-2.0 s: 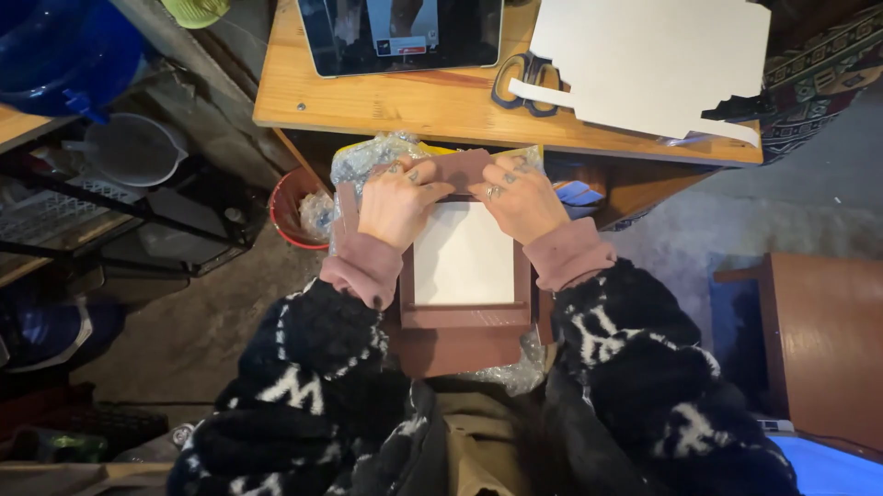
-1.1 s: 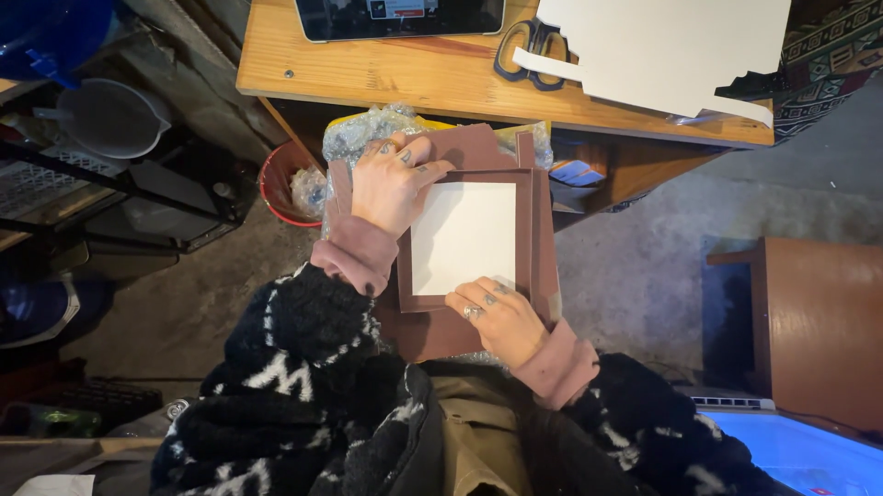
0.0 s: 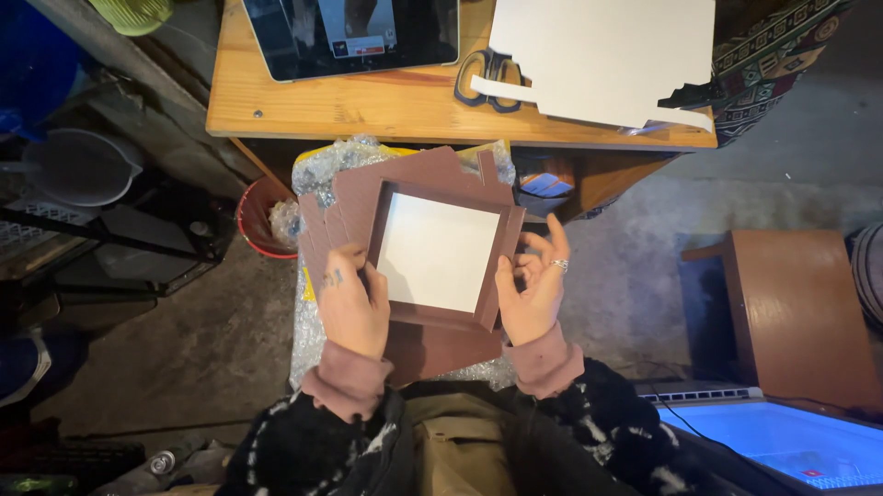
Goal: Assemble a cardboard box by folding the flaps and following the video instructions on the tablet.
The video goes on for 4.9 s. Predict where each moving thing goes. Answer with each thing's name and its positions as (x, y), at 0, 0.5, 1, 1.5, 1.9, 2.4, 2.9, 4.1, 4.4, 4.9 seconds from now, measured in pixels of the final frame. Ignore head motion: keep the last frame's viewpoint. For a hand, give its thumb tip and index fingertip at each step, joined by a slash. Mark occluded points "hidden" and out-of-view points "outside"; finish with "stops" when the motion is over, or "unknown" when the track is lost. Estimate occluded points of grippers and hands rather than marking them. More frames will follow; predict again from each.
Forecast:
brown cardboard box tray with white inside: (439, 256) (442, 280) (441, 287) (425, 284) (422, 286) (396, 268) (404, 262) (405, 273) (390, 305) (389, 303)
left hand: (365, 265)/(364, 264) (371, 303)/(363, 304) (380, 291)/(345, 291) (351, 292)/(324, 240) (346, 274)/(339, 282) (324, 268)/(308, 254) (351, 291)/(309, 235) (366, 273)/(311, 240) (352, 276)/(353, 255) (389, 278)/(361, 256)
right hand: (506, 262)/(555, 220) (539, 275)/(547, 253) (539, 286)/(535, 252) (495, 240)/(501, 213) (490, 241)/(504, 212) (459, 271)/(477, 294) (476, 282)/(481, 275) (480, 333)/(522, 291) (466, 356)/(513, 375) (459, 353)/(502, 367)

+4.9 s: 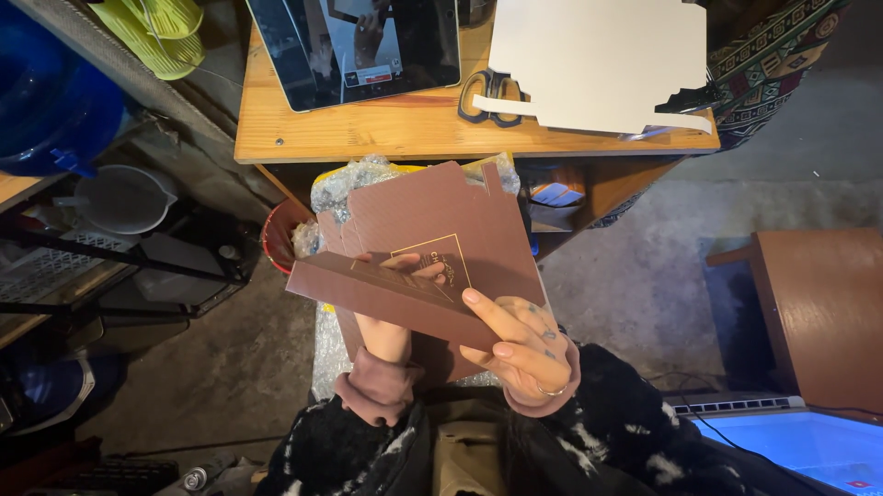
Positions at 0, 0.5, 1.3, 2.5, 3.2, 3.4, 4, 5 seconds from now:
brown cardboard box tray with white inside: (400, 299) (416, 228) (418, 250) (441, 299) (440, 299) (441, 297) (449, 291) (437, 299)
left hand: (401, 278)/(375, 260) (374, 284)/(328, 253) (351, 282)/(335, 238) (374, 276)/(366, 297) (376, 274)/(367, 292) (377, 273)/(367, 291) (413, 267)/(417, 258) (495, 311)/(421, 238)
right hand: (464, 340)/(502, 348) (523, 242)/(517, 236) (496, 270)/(499, 244) (509, 264)/(522, 296) (510, 265)/(521, 299) (511, 264)/(523, 298) (511, 252)/(516, 257) (487, 31)/(497, 4)

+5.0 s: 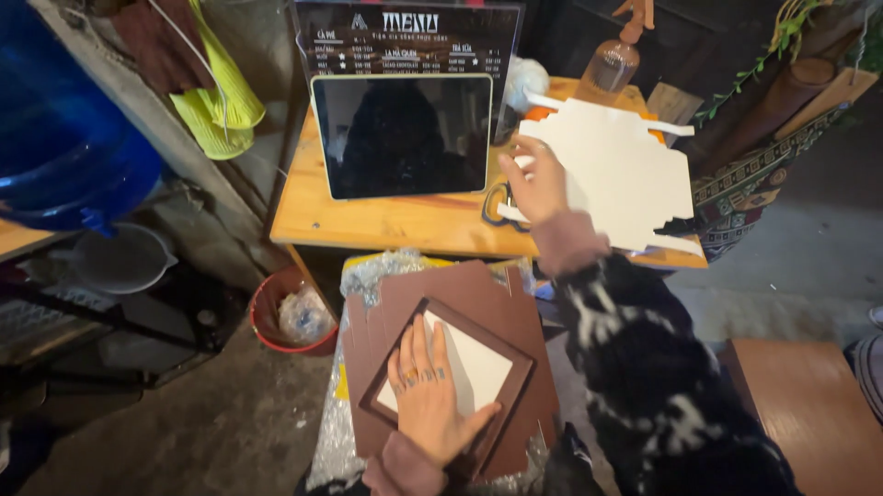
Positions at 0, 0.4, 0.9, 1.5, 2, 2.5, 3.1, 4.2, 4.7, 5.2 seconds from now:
brown cardboard box tray with white inside: (447, 386) (447, 378) (451, 372) (451, 378) (451, 378) (449, 371) (451, 372) (453, 373) (453, 373) (448, 365)
left hand: (500, 402)/(437, 324) (505, 402)/(443, 325) (505, 400)/(449, 318) (503, 408)/(454, 322) (505, 408)/(453, 321) (502, 395)/(451, 317) (486, 385)/(448, 317) (487, 386)/(448, 318) (488, 387)/(448, 319) (498, 403)/(442, 318)
right hand: (504, 158)/(512, 138) (482, 141)/(486, 143) (484, 139)/(484, 145) (458, 161)/(438, 135) (460, 185)/(439, 155) (485, 357)/(476, 358) (473, 377)/(480, 385) (474, 377)/(481, 386) (475, 377)/(481, 385) (534, 348)/(533, 340)

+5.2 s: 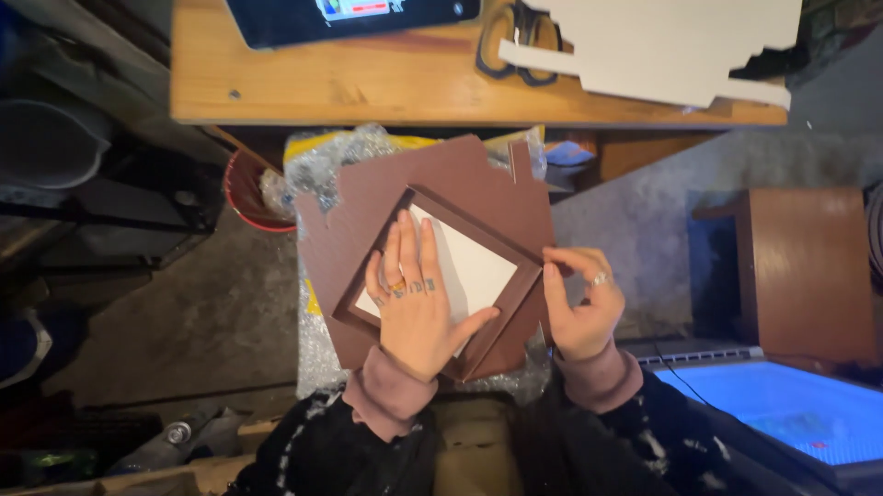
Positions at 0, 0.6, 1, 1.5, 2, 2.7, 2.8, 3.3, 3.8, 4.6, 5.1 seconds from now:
brown cardboard box tray with white inside: (439, 281) (438, 273) (437, 276) (434, 273) (430, 272) (427, 268) (427, 265) (425, 266) (432, 270) (430, 267) (420, 272)
left hand: (500, 315)/(428, 225) (499, 309)/(424, 218) (500, 309)/(424, 219) (426, 258)/(412, 212) (384, 202)/(385, 197) (376, 204)/(389, 201) (384, 211)/(390, 200) (395, 202)/(389, 202) (391, 200)/(390, 205) (387, 199)/(387, 208) (382, 203)/(382, 211)
right hand: (549, 260)/(548, 250) (553, 273)/(534, 270) (515, 281)/(498, 271) (426, 197)/(435, 194) (432, 197)/(429, 204) (418, 196)/(420, 192) (416, 195)/(418, 191) (419, 197)/(421, 196) (416, 197)/(426, 198) (406, 200)/(417, 192) (401, 196)/(401, 197)

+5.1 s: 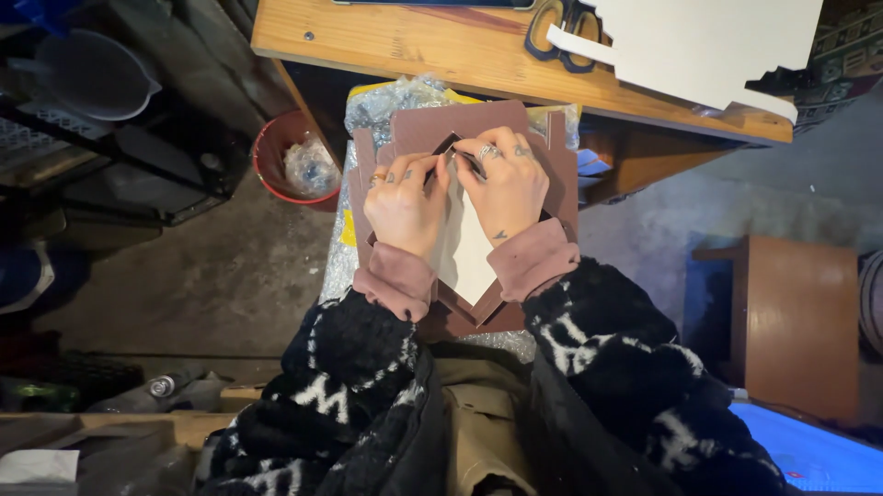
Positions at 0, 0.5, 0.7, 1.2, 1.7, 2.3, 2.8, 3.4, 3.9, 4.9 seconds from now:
left hand: (439, 159)/(438, 165) (435, 158)/(435, 164) (436, 162)/(434, 166) (439, 158)/(435, 164) (443, 166)/(448, 153) (446, 168)/(448, 159) (451, 180)/(454, 159) (452, 194)/(455, 158) (444, 180)/(452, 158) (422, 183)/(423, 166)
right hand: (459, 152)/(461, 152) (451, 152)/(450, 154) (447, 154)/(448, 155) (453, 154)/(464, 153) (460, 150)/(469, 156) (469, 145)/(470, 149) (470, 144)/(468, 144) (465, 149)/(468, 135) (464, 148)/(462, 154) (533, 220)/(563, 185)

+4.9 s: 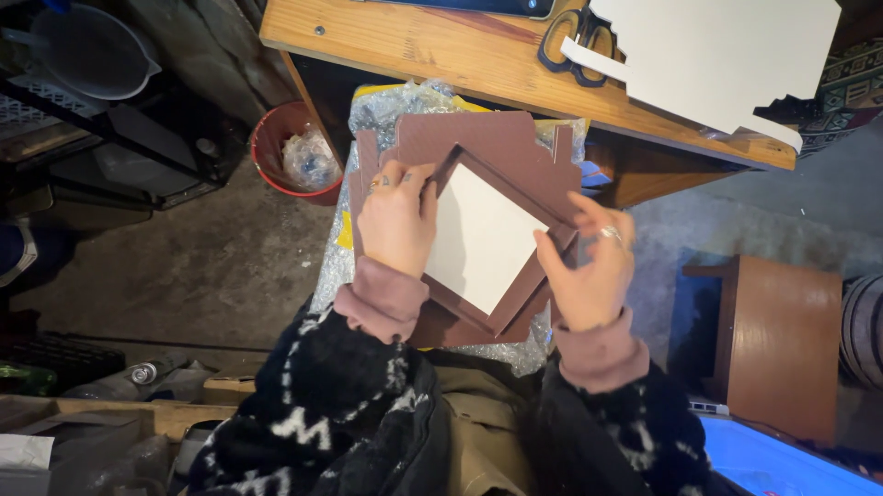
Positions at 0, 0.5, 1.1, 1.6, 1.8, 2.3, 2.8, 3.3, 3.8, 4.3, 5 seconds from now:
brown cardboard box tray with white inside: (479, 238) (496, 226) (494, 248) (498, 241) (497, 241) (496, 242) (497, 243) (498, 240) (501, 247) (503, 243) (494, 243)
left hand: (427, 188)/(429, 171) (424, 234)/(398, 158) (473, 201)/(458, 173) (483, 179)/(475, 176) (477, 178)/(475, 176) (471, 176)/(469, 181) (469, 175)/(476, 172) (475, 181)/(481, 171) (495, 176)/(498, 146) (484, 175)/(479, 161) (495, 171)/(485, 171)
right hand: (537, 234)/(570, 202) (577, 229)/(601, 200) (511, 203)/(516, 190) (500, 165)/(501, 165) (503, 160)/(503, 166) (506, 160)/(505, 168) (509, 160)/(508, 166) (502, 166)/(507, 172) (530, 190)/(549, 159) (576, 225)/(568, 213) (531, 187)/(516, 171)

